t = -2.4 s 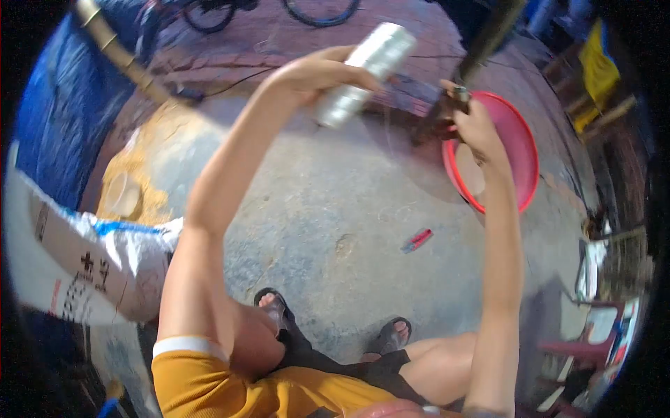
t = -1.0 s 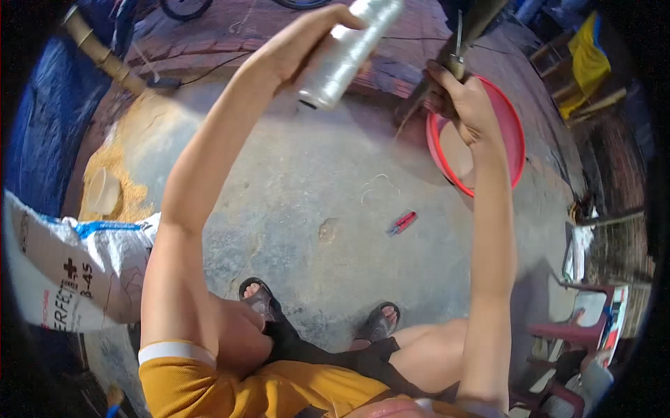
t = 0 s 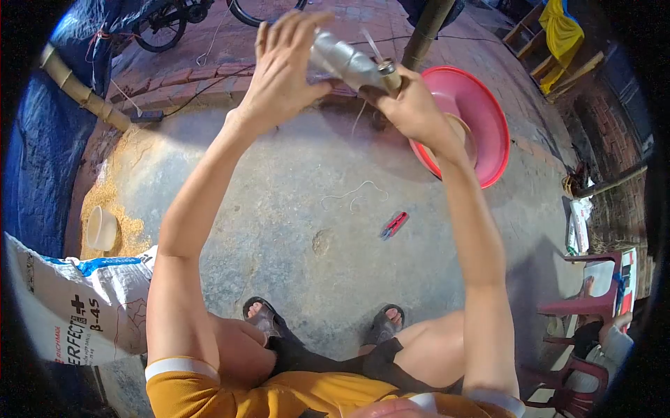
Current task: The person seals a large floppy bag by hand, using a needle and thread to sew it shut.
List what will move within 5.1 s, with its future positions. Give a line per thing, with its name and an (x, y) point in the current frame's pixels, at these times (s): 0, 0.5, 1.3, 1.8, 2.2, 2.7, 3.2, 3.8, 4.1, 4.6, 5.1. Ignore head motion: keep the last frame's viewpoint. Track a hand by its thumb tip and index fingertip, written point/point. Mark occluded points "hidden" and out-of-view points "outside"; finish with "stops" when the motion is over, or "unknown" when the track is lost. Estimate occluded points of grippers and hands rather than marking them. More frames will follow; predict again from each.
spool of white thread: (348, 61) (364, 54) (355, 63) (357, 41) (338, 54) (358, 57) (381, 45) (351, 37) (348, 46) (343, 122) (339, 68)
wooden-handled sewing awl: (389, 74) (416, 63) (411, 65) (437, 50) (449, 49) (469, 43) (469, 47) (448, 48) (436, 58) (408, 71) (412, 95)
left hand: (320, 72)/(328, 13) (351, 91)/(352, 93) (317, 61)/(316, 69) (322, 56)/(323, 68) (294, 39)/(304, 53) (292, 35)/(305, 42) (319, 76)/(308, 79) (329, 57)/(336, 71) (347, 79)/(344, 91) (344, 79)/(344, 93) (339, 76)/(345, 80)
right hand: (370, 96)/(370, 78) (386, 74)/(392, 53) (384, 72)/(384, 57) (401, 51)/(392, 44) (407, 59)/(383, 60) (435, 37)/(417, 41) (436, 33)/(430, 37) (418, 38)/(405, 46) (407, 44)/(397, 43) (380, 75)/(371, 81) (393, 68)/(380, 77)

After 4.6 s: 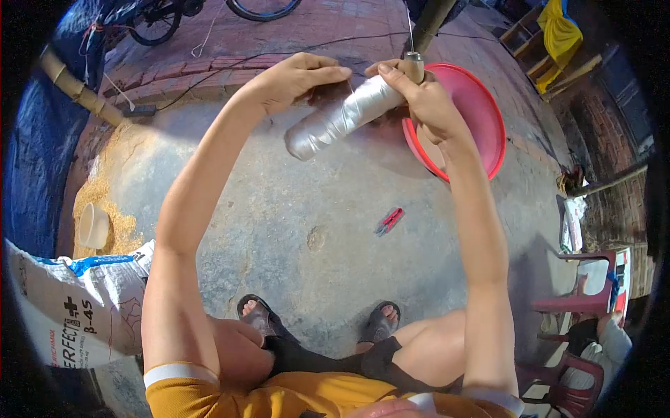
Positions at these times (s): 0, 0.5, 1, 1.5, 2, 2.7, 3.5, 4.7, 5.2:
spool of white thread: (345, 116) (341, 60) (349, 103) (312, 178) (315, 185) (309, 189) stops
wooden-handled sewing awl: (414, 66) (418, 91) (400, 100) (402, 115) (399, 117) (432, 86) (495, 37) hidden hidden
left hand: (347, 72)/(346, 87) (340, 69)/(347, 73) (346, 95)/(360, 112) (310, 192)/(299, 183) (311, 199)/(301, 188) (357, 157)/(354, 149) (368, 106)/(369, 98) outside unknown
right hand: (385, 69)/(374, 75) (397, 62)/(383, 71) (362, 103)/(356, 106) (369, 127)/(366, 124) (366, 129)/(364, 131) (406, 73)/(402, 78) (494, 23)/(470, 4) (223, 52)/(273, 109) unknown

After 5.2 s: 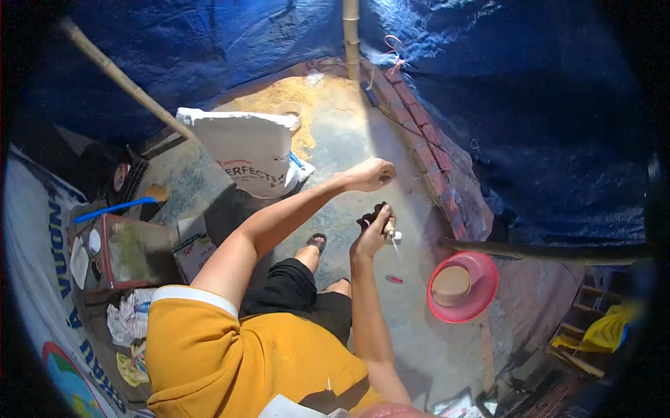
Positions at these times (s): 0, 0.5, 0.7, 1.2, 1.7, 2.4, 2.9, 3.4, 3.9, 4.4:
wooden-handled sewing awl: (389, 229) (352, 190) (321, 168) (342, 206) (389, 284) (417, 287) (409, 280) (409, 280) hidden hidden
left hand: (388, 182)/(393, 177) (316, 183)/(318, 177) (299, 170)/(304, 167) (303, 176)/(309, 177) (344, 226)/(346, 225) (363, 241)/(364, 238) (362, 235)/(364, 231) (322, 218)/(325, 216) (275, 167)/(280, 164) (218, 134)/(224, 133)
right hand: (388, 208)/(382, 207) (344, 175)/(336, 180) (318, 165)/(314, 172) (335, 204)/(331, 212) (391, 273)/(377, 282) (408, 279)/(395, 283) (357, 241)/(356, 240) (320, 246)/(320, 246) (299, 187)/(296, 186) (240, 144)/(245, 141)

